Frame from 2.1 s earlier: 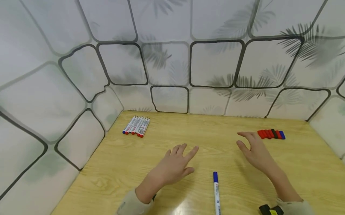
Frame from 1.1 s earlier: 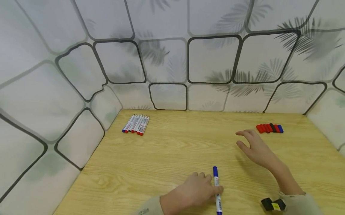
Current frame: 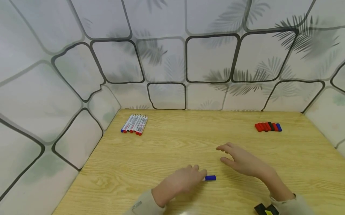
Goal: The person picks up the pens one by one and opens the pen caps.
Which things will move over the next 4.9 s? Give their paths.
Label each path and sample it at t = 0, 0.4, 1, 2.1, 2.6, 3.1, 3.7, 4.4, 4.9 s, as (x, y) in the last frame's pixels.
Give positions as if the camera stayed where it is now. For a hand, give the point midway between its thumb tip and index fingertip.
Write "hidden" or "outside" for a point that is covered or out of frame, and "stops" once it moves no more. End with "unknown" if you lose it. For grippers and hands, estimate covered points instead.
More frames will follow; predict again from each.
white marker pen with blue end: (204, 179) (205, 169) (211, 160) (209, 157) (208, 158) (207, 159) (207, 161) (206, 162) (203, 163)
blue pen cap: (211, 178) (213, 169) (217, 161) (215, 159) (214, 160) (215, 162) (213, 162) (213, 162) (211, 164)
left hand: (197, 179) (199, 170) (203, 162) (201, 157) (200, 157) (199, 158) (199, 161) (198, 162) (194, 164)
right hand: (218, 153) (209, 167) (214, 163) (211, 160) (210, 162) (208, 160) (211, 167) (210, 167) (209, 167)

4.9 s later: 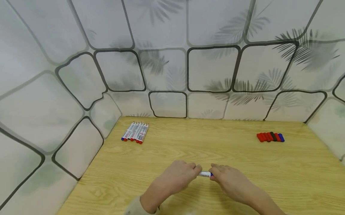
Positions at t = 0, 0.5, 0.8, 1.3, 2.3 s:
white marker pen with blue end: (204, 174) (163, 152) (163, 145) (149, 128) hidden
blue pen cap: (212, 174) (242, 156) (236, 156) (238, 156) hidden
left hand: (195, 174) (159, 157) (158, 152) (146, 134) unknown
right hand: (210, 177) (237, 159) (233, 160) (234, 159) unknown

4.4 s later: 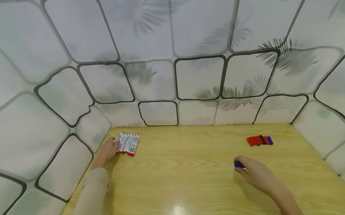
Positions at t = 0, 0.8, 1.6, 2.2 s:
blue pen cap: (238, 165) (245, 159) (274, 146) hidden
left hand: (116, 139) (116, 138) (134, 144) unknown
right hand: (233, 167) (238, 159) (272, 147) unknown

